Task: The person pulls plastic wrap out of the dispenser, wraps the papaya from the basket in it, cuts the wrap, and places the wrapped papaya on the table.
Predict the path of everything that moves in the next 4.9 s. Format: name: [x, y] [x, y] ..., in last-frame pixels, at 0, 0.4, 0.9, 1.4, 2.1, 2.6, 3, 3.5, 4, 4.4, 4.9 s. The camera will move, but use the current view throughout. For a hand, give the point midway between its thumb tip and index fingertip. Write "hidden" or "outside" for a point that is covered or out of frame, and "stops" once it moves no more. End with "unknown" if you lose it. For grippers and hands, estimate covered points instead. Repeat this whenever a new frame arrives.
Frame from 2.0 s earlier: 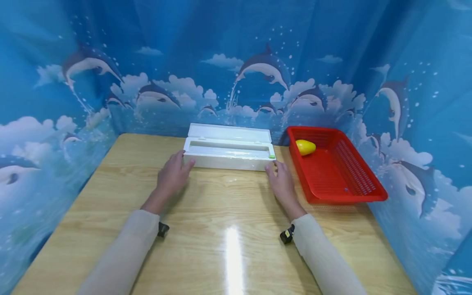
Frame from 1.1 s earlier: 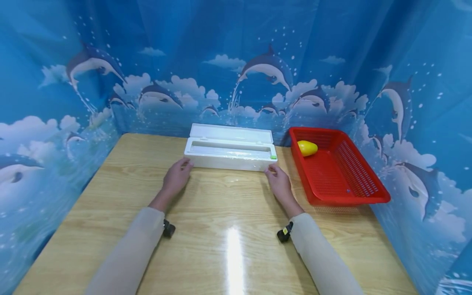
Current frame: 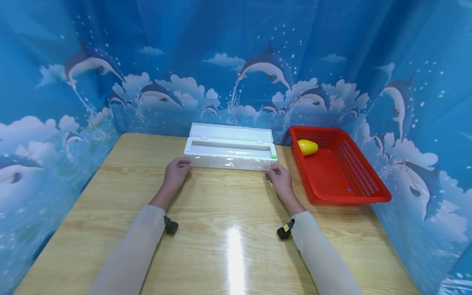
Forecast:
clear plastic wrap: [230, 160] [230, 160] [230, 160] [230, 158] [231, 153] [231, 150] [231, 148] [232, 146] [231, 143] [231, 141] [231, 138]
left hand: [190, 163] [191, 164] [191, 165] [190, 159] [191, 151] [190, 147] [189, 143] [189, 137] [189, 131] [187, 128] [187, 123]
right hand: [268, 169] [268, 169] [267, 171] [269, 166] [272, 154] [272, 150] [275, 146] [277, 143] [280, 138] [282, 135] [285, 130]

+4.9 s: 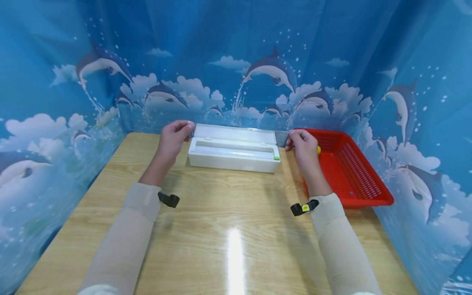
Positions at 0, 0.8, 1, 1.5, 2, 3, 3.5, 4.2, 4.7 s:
clear plastic wrap: [235, 138] [237, 135] [237, 133] [238, 129] [239, 125] [240, 124] [240, 136] [238, 153] [236, 165]
left hand: [192, 123] [191, 113] [191, 110] [192, 101] [192, 92] [189, 92] [183, 117] [176, 153] [174, 175]
right hand: [289, 132] [294, 122] [295, 119] [300, 112] [305, 103] [309, 100] [314, 125] [313, 158] [308, 179]

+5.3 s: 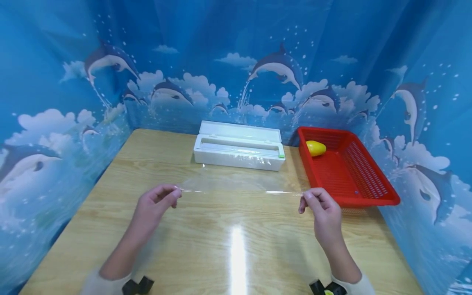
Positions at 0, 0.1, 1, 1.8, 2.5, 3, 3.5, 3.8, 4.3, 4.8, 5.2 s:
clear plastic wrap: [240, 175] [239, 176] [237, 184] [237, 189] [236, 193] stops
left hand: [179, 191] [180, 194] [183, 210] [184, 223] [185, 228] [183, 232] stops
right hand: [304, 197] [303, 200] [288, 214] [281, 228] [278, 230] [278, 234] [279, 234] [279, 234] [295, 197] [316, 155] [318, 138]

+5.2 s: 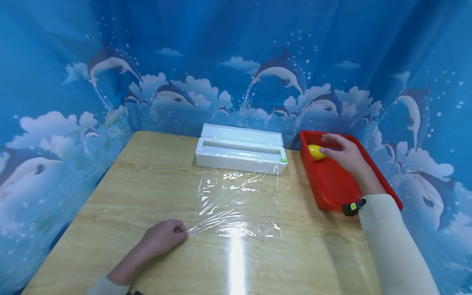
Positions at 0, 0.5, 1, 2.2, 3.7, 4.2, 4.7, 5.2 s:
right hand: [321, 143] [321, 140] [321, 143] [313, 149] [315, 153] [313, 156] [314, 156] [321, 151]

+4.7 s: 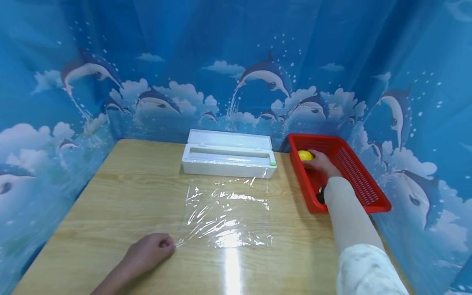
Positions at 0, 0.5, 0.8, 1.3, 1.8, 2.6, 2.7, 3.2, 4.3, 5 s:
clear plastic wrap: [228, 206] [228, 207] [228, 207] [227, 207] [228, 207] [228, 208] [228, 208] [227, 210] [224, 216] [225, 216]
yellow papaya: [305, 156] [310, 152] [314, 150] [316, 144] [294, 152] [251, 177] [245, 181] [230, 191] [224, 199] [225, 197]
right hand: [303, 157] [309, 152] [314, 150] [315, 143] [293, 149] [248, 175] [243, 179] [229, 190] [221, 197] [225, 195]

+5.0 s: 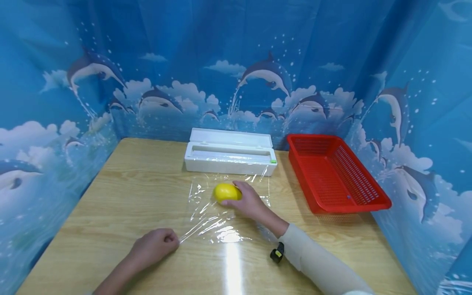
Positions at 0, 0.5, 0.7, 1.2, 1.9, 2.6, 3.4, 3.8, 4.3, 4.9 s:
clear plastic wrap: [227, 212] [228, 213] [229, 213] [229, 213] [229, 212] [229, 212] [229, 211] [230, 209] [231, 183] [231, 180]
left hand: [176, 245] [176, 246] [176, 245] [176, 246] [176, 245] [177, 245] [178, 236] [181, 220] [183, 200] [186, 185]
right hand: [227, 191] [238, 190] [246, 193] [262, 220] [269, 243] [272, 243] [279, 229] [281, 217] [281, 202] [278, 187]

